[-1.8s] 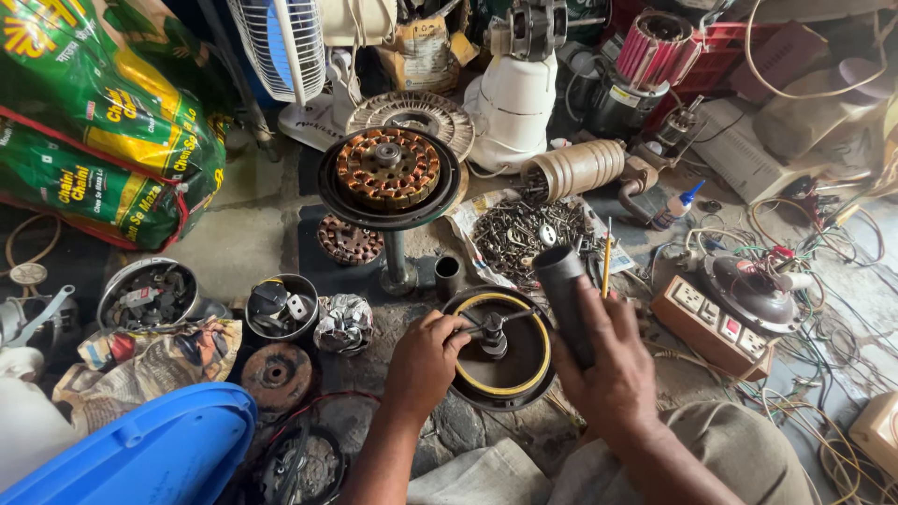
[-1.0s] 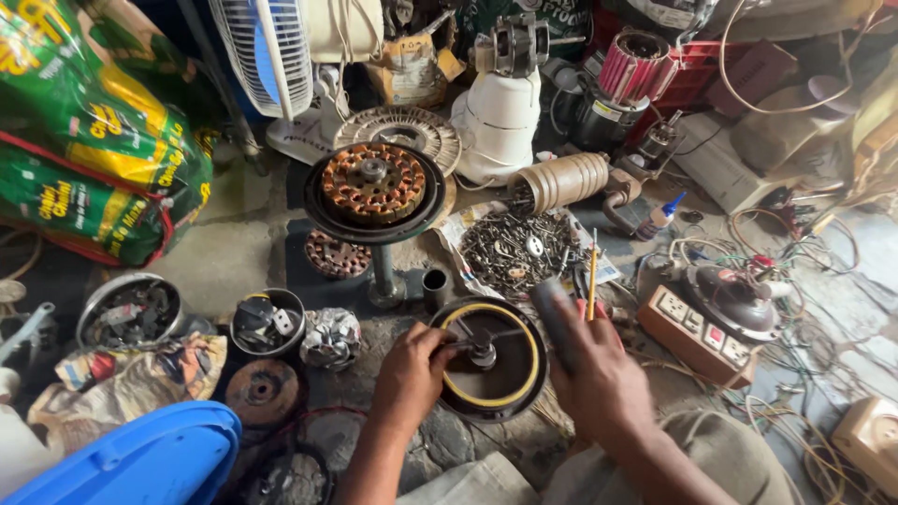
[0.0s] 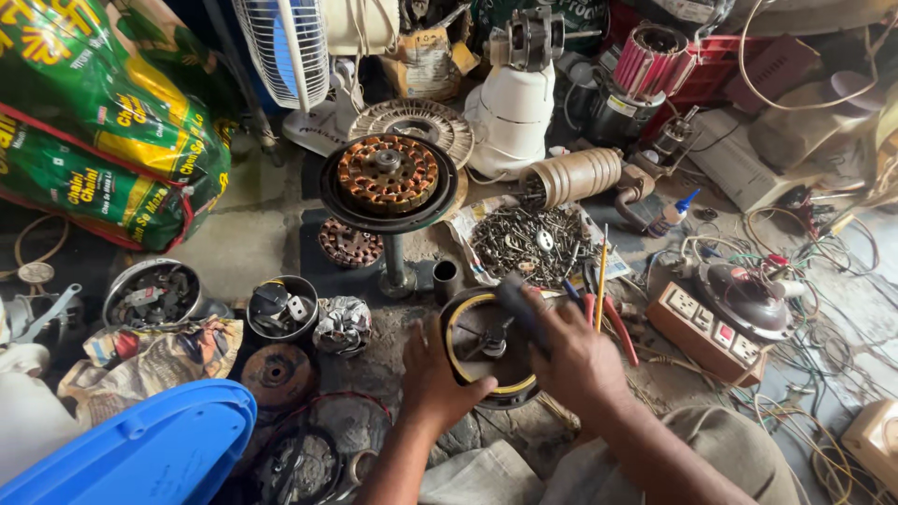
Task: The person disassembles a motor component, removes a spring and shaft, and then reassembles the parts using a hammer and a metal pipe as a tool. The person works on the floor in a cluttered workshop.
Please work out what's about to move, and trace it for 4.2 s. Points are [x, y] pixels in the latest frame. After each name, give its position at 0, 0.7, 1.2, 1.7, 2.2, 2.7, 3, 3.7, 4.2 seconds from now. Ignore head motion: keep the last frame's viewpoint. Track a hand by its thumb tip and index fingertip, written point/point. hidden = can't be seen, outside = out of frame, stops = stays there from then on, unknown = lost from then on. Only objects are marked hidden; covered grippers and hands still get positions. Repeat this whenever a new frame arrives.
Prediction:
dark metal pipe: [525, 311] [600, 318] [553, 381] [537, 405] stops
left hand: [487, 380]/[433, 312] [484, 366]/[446, 306] [484, 331]/[479, 323] [486, 328]/[481, 320] [483, 332]/[482, 322] [484, 338]/[483, 331] [482, 339]/[479, 333] [485, 329]/[476, 335] [485, 330]/[477, 336]
right hand: [533, 350]/[531, 282] [570, 349]/[616, 307] [538, 396]/[568, 367] [549, 396]/[557, 381] [530, 312]/[524, 288] [504, 314]/[469, 313] [515, 289]/[498, 286] [571, 375]/[563, 358] [560, 371]/[552, 358]

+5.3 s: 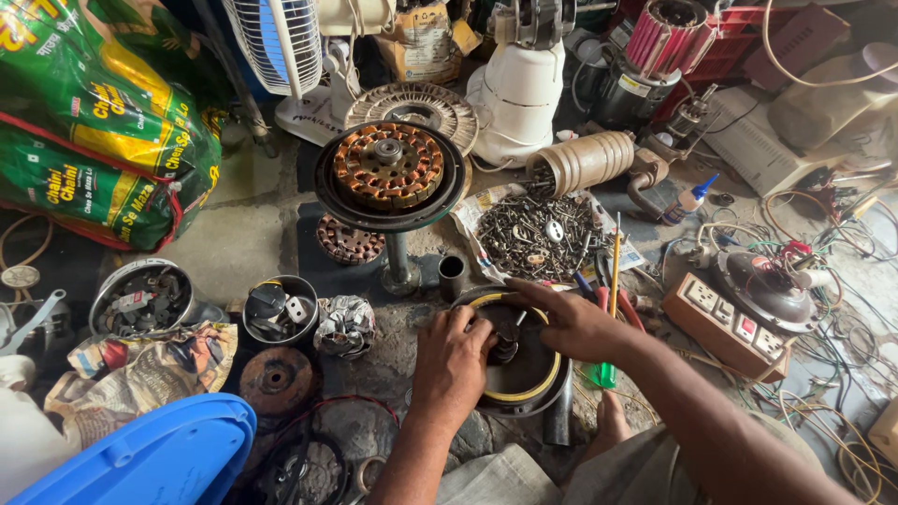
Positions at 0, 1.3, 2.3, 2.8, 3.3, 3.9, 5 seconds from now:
thin flat metal blade: hidden hidden [546, 277] [565, 284] [571, 300] [547, 306] hidden
left hand: [492, 338]/[487, 331] [512, 352]/[494, 304] [510, 342]/[499, 312] [506, 343]/[497, 317] stops
right hand: [549, 337]/[511, 279] [523, 436]/[519, 430] [543, 305]/[551, 328] [592, 318]/[579, 323] [602, 299]/[596, 293] [575, 295]/[569, 297] [502, 305]/[510, 303]

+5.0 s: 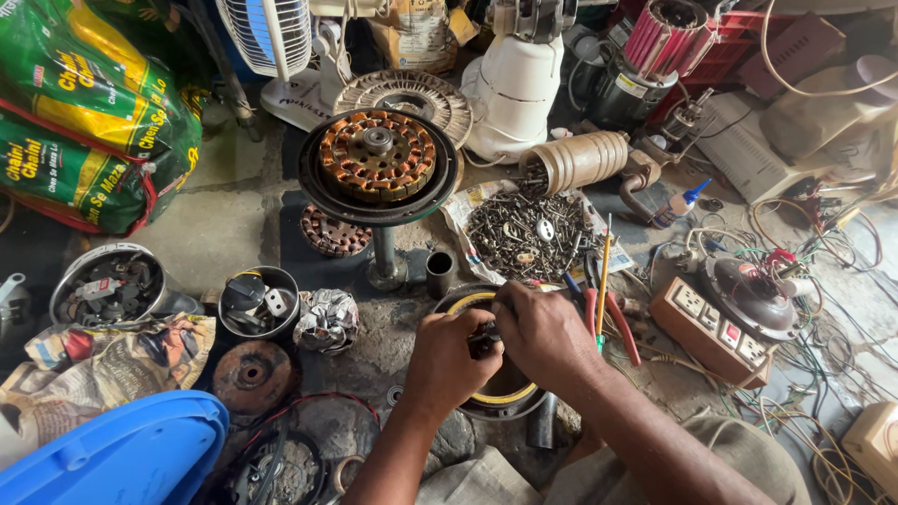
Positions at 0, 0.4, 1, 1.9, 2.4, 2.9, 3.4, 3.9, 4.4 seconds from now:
dark metal pipe: [542, 422] [542, 422] [548, 397] [537, 312] [545, 303] [544, 295] [545, 283] [534, 425] [501, 457]
metal bearing puller with T-handle: [485, 338] [486, 338] [505, 329] [493, 341] [501, 341] [495, 332] [494, 337] [495, 331] [502, 336]
left hand: [501, 344]/[492, 324] [503, 342]/[493, 324] [510, 343]/[499, 320] [492, 365]/[476, 336] [517, 357]/[490, 303] [520, 338]/[500, 322] [521, 341]/[498, 319] [505, 346]/[496, 307] [506, 353]/[495, 299]
right hand: [497, 307]/[505, 306] [492, 315]/[497, 307] [526, 415]/[565, 392] [533, 351]/[555, 285] [547, 344]/[555, 279] [553, 334]/[553, 264] [555, 329]/[560, 272] [545, 419]/[578, 386] [531, 355]/[540, 279]

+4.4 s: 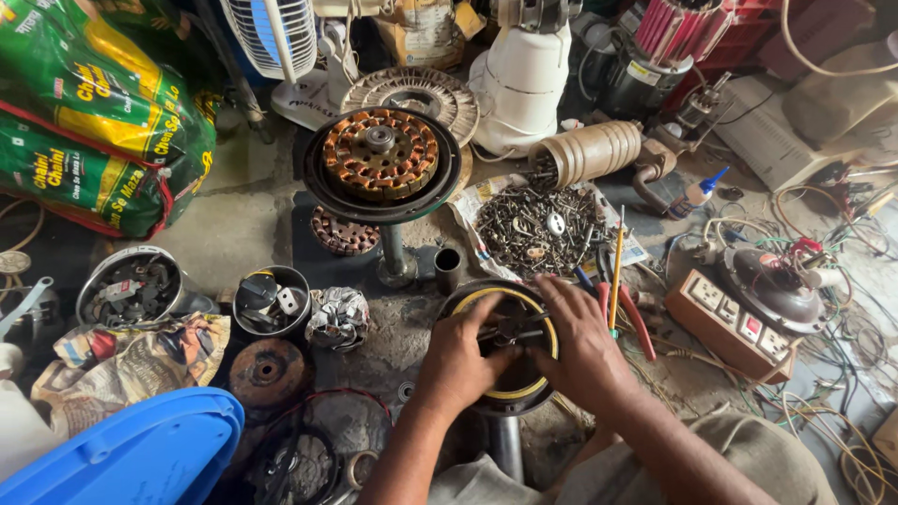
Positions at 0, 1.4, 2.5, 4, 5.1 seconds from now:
left hand: [510, 349]/[499, 295] [498, 365]/[481, 331] [506, 367]/[490, 322] [511, 326]/[499, 316] [504, 320]/[480, 309]
right hand: [536, 351]/[543, 275] [509, 358]/[487, 320] [513, 353]/[497, 323] [543, 346]/[550, 314] [498, 394]/[498, 363]

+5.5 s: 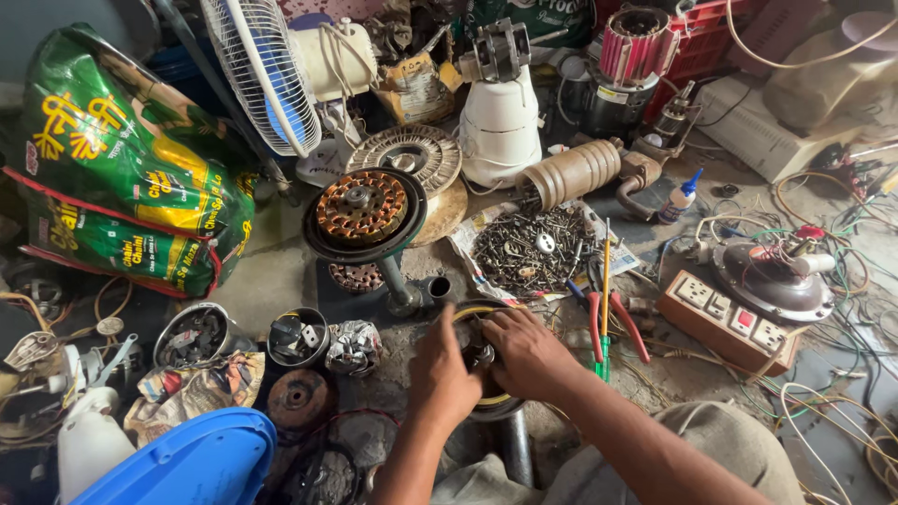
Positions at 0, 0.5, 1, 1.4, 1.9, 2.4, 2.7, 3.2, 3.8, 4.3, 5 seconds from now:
round black motor housing with yellow ring: [481, 361] [478, 356] [481, 365] [477, 363] [489, 362] [487, 365] [483, 365] [487, 366] [495, 373] stops
metal bearing puller with T-handle: [481, 356] [467, 352] [482, 349] [469, 355] [497, 342] [487, 344] [487, 345] [499, 345] [489, 365] stops
left hand: [484, 365]/[448, 310] [455, 366]/[435, 332] [448, 311]/[448, 305] [445, 356]/[465, 338] [508, 352]/[490, 325] [496, 348]/[474, 325] [497, 347]/[475, 330] [506, 350]/[483, 330] [495, 380]/[467, 358] [496, 377]/[472, 352] [500, 383]/[489, 352]
right hand: [498, 368]/[486, 320] [473, 353]/[470, 325] [485, 362]/[478, 328] [523, 352]/[501, 305] [523, 345]/[522, 315] [510, 361]/[474, 323] [499, 364]/[476, 331] [507, 363]/[498, 313] [497, 378]/[479, 349] [496, 375]/[477, 329] [531, 355]/[526, 347]

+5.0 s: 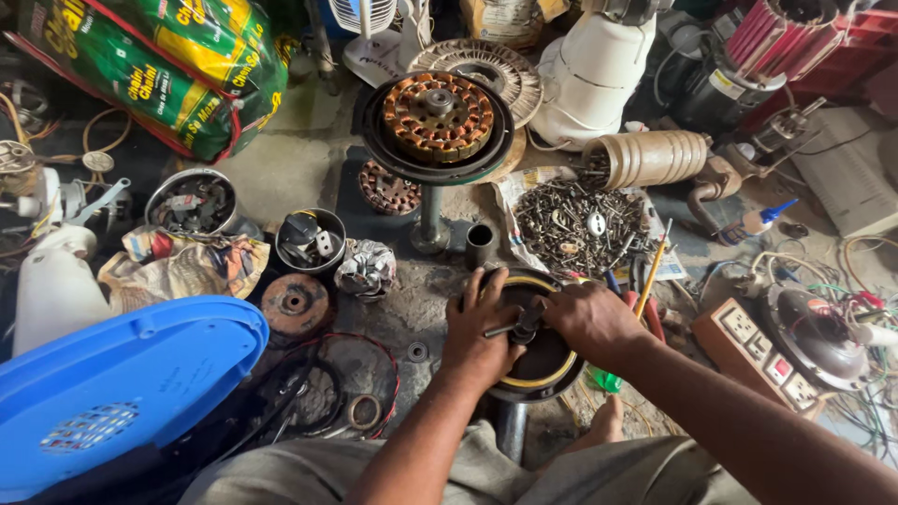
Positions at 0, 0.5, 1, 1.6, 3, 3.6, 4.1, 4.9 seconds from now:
round black motor housing with yellow ring: [522, 337] [522, 336] [521, 335] [521, 336] [524, 337] [518, 333] [512, 332] [500, 318]
metal bearing puller with T-handle: [523, 328] [526, 323] [525, 322] [524, 322] [528, 328] [539, 308] hidden hidden
left hand: [522, 351]/[520, 317] [520, 351]/[514, 315] [520, 353]/[517, 309] [528, 352]/[525, 304] [508, 345]/[484, 283] [567, 305]/[538, 292] [560, 296]/[523, 291] [526, 292]/[510, 273]
right hand: [564, 331]/[561, 321] [552, 325]/[552, 313] [543, 321]/[543, 309] [545, 333]/[543, 308] [538, 351]/[540, 290] [523, 352]/[530, 304] [519, 345]/[527, 307] [515, 329]/[514, 296]

